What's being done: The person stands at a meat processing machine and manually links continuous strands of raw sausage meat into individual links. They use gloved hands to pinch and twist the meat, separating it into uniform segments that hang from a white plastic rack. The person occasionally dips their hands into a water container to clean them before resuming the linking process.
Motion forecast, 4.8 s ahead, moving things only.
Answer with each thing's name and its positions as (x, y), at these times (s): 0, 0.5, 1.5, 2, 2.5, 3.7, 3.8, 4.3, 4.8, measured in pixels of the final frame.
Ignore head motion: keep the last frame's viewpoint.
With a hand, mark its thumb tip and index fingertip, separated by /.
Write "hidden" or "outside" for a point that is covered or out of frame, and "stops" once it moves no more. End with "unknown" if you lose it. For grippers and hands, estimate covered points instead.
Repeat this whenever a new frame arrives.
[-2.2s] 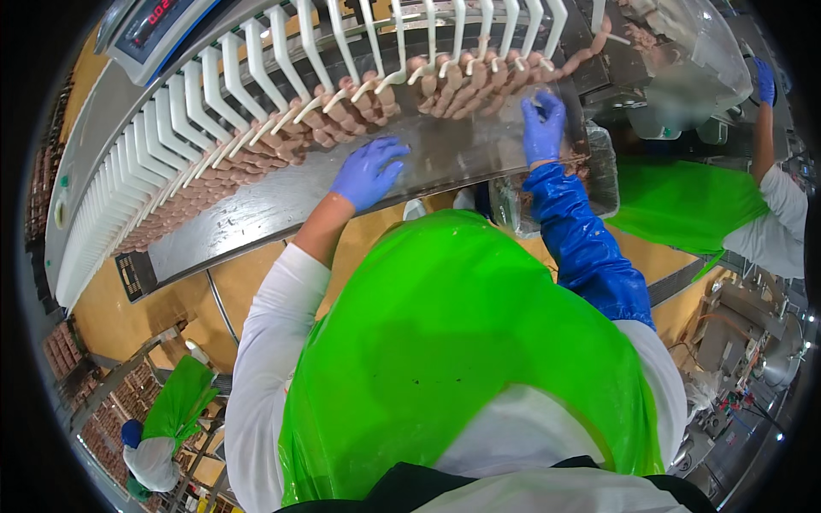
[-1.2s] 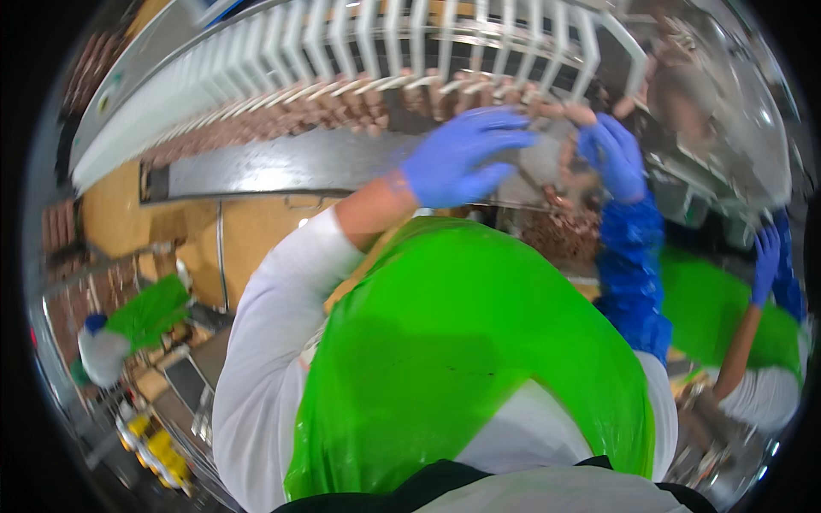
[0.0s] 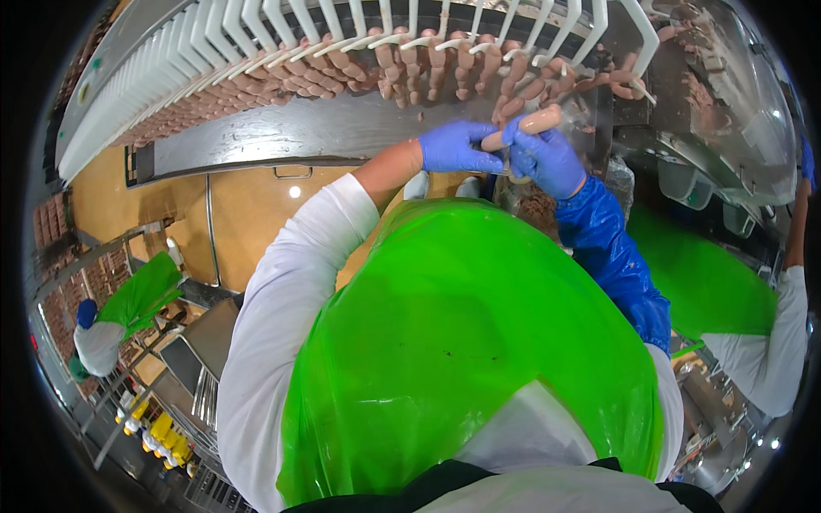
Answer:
strand of linked raw sausages: (523, 123) (451, 93) (402, 102) (439, 90) (430, 104) (463, 134) (465, 130) (430, 90) (379, 67)
left hand: (502, 152)/(502, 150) (463, 140)/(457, 137) (339, 116)/(354, 142) (431, 116)/(422, 108) (418, 142)/(417, 128) (440, 143)/(430, 147) (447, 141)/(435, 147) (447, 147)/(441, 146) (361, 91)/(359, 98)
right hand: (518, 136)/(507, 140) (483, 145)/(493, 125) (464, 92)/(465, 81) (431, 106)/(438, 99) (428, 112)/(406, 114) (492, 136)/(499, 136) (497, 126)/(503, 126) (454, 159)/(454, 150) (531, 145)/(541, 149)

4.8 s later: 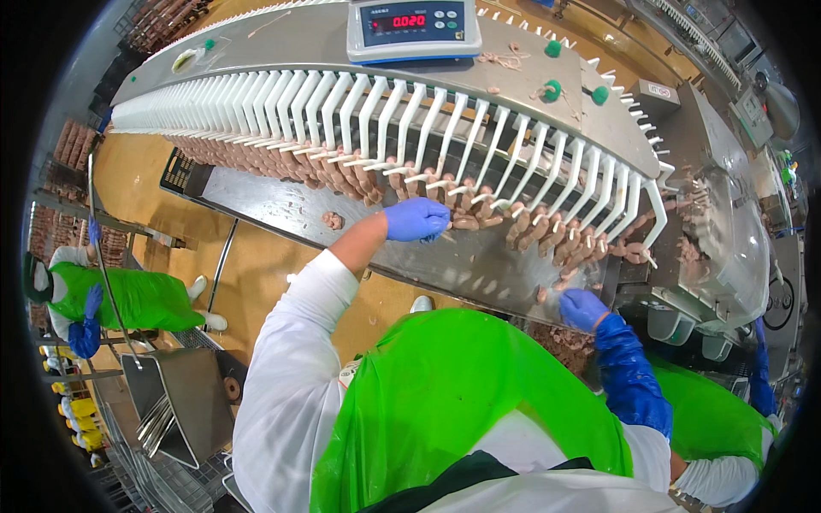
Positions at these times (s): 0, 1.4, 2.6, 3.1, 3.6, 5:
strand of linked raw sausages: (455, 212) (487, 233) (473, 239) (490, 246) (474, 242) (652, 287)
left hand: (445, 231)/(440, 235) (505, 265)/(504, 265) (465, 254)/(462, 267) (479, 264)/(471, 252) (469, 274)/(470, 262) (584, 301)/(588, 290)
right hand: (556, 300)/(562, 304) (527, 282)/(529, 257) (501, 239)/(500, 222) (491, 269)/(486, 269) (476, 259)/(465, 255) (649, 312)/(642, 313)

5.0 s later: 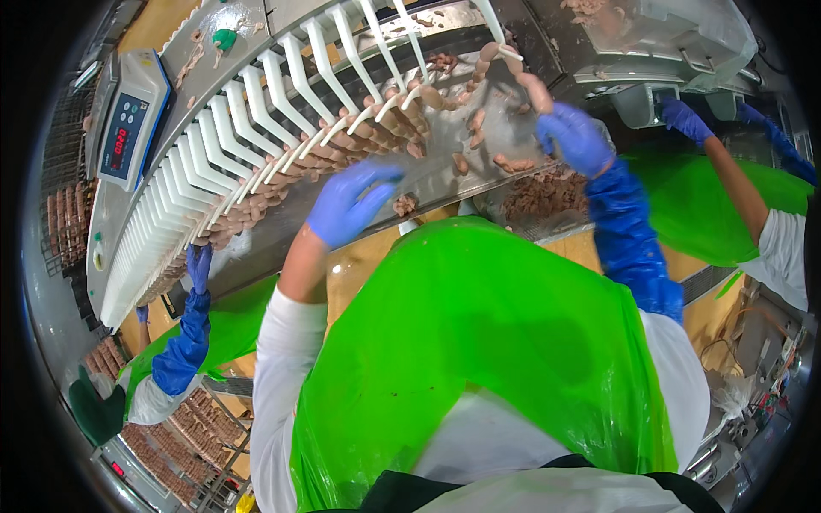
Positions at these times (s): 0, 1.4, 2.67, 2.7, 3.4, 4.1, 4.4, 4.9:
strand of linked raw sausages: (520, 83) (441, 132) (486, 123) (484, 123) (501, 135) (475, 67) (488, 63) (483, 110)
left hand: (390, 192)/(395, 170) (495, 174)/(499, 163) (509, 145)/(508, 146) (509, 146)/(509, 146) (481, 151)/(490, 152) (477, 82)/(457, 65) (502, 149)/(510, 130) (512, 181)/(511, 165)
right hand: (542, 120)/(535, 126) (496, 177)/(492, 169) (530, 146)/(521, 123) (518, 137)/(507, 112) (520, 130)/(513, 126) (527, 39)/(516, 15) (496, 66)/(509, 31) (498, 188)/(495, 175)

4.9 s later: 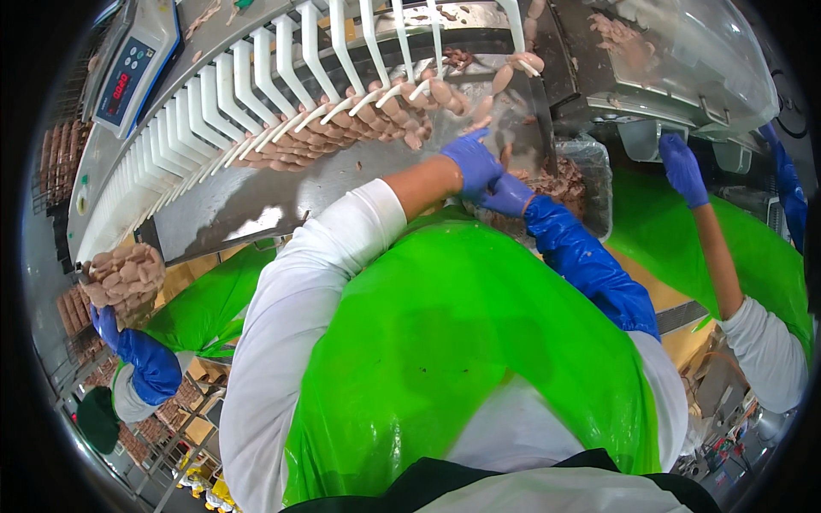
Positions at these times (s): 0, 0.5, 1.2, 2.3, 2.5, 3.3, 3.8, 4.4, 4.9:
strand of linked raw sausages: (477, 115) (497, 160) (476, 149) (436, 129) (455, 156) (391, 139) (395, 130) (405, 136) (393, 149)
left hand: (492, 193)/(494, 176) (489, 181)/(488, 172) (458, 161)/(457, 166) (469, 168)/(460, 170) (449, 171)/(445, 178) (375, 175)/(391, 184) (387, 163)/(386, 158) (406, 156)/(398, 149) (410, 177)/(397, 169)
right hand: (477, 196)/(476, 182) (510, 169)/(499, 155) (490, 169)/(481, 182) (508, 151)/(476, 118) (501, 141)/(485, 127) (430, 134)/(413, 118) (419, 134)/(406, 131) (421, 149)/(424, 144) (399, 160)/(385, 147)

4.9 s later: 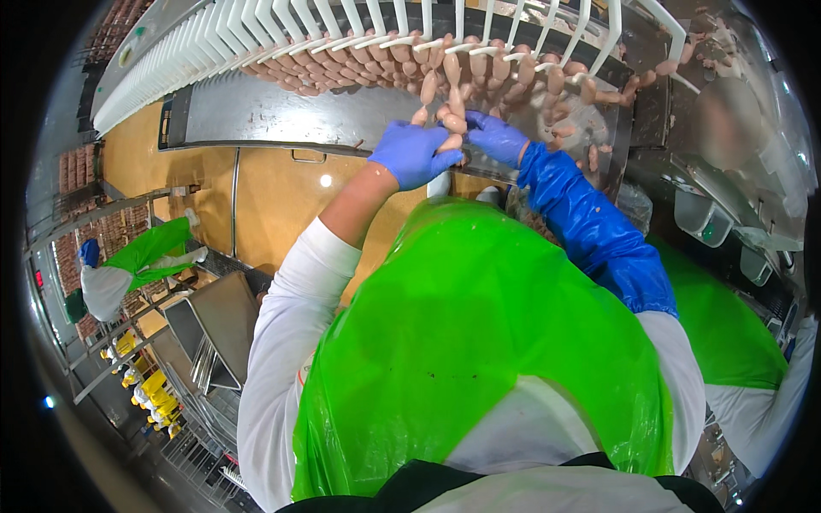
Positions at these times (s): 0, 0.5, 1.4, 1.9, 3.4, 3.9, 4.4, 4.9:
strand of linked raw sausages: (452, 118) (449, 97) (409, 78) (416, 78) (419, 61) (419, 61) (419, 61) (577, 93)
left hand: (457, 156)/(447, 141) (457, 89)/(454, 93) (418, 75)/(428, 71) (420, 69)/(434, 72) (373, 124)/(376, 96) (392, 124)/(385, 111) (414, 135)/(415, 115) (416, 148)/(411, 134)
right hand: (453, 133)/(444, 113) (457, 126)/(442, 112) (441, 119)/(436, 110) (449, 130)/(440, 127) (521, 172)/(521, 156) (522, 185)/(525, 173) (581, 180)/(589, 164) (567, 115)/(561, 107)

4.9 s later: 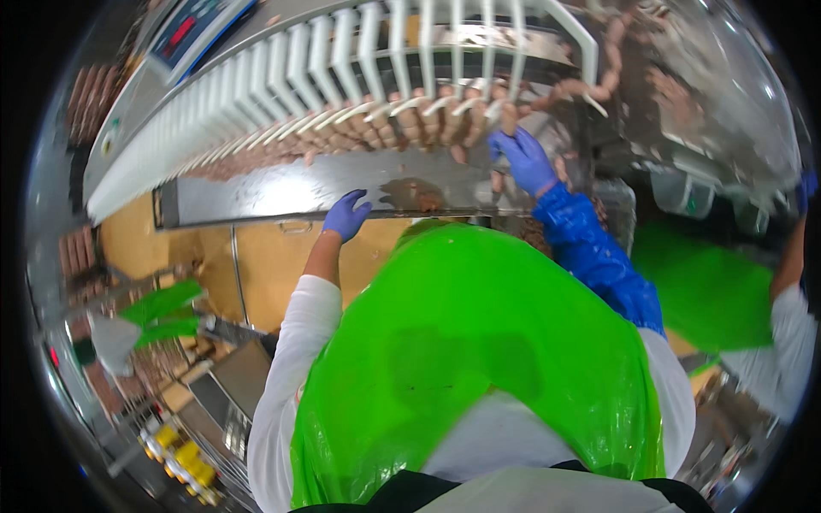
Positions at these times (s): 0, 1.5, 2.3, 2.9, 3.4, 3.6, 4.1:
strand of linked raw sausages: (500, 118) (525, 123) (563, 109) (504, 136) (450, 117) (450, 117) (556, 108)
left hand: (371, 204)/(365, 191) (371, 197)/(368, 184) (361, 184)/(361, 171) (329, 180)/(332, 169) (350, 185)/(352, 173) (349, 186)/(349, 174) (363, 208)/(358, 196)
right hand: (499, 142)/(493, 134) (524, 142)/(523, 134) (559, 132)/(558, 125) (493, 173)/(507, 156) (504, 199)/(516, 182) (541, 178)/(561, 159) (580, 118)/(578, 106)

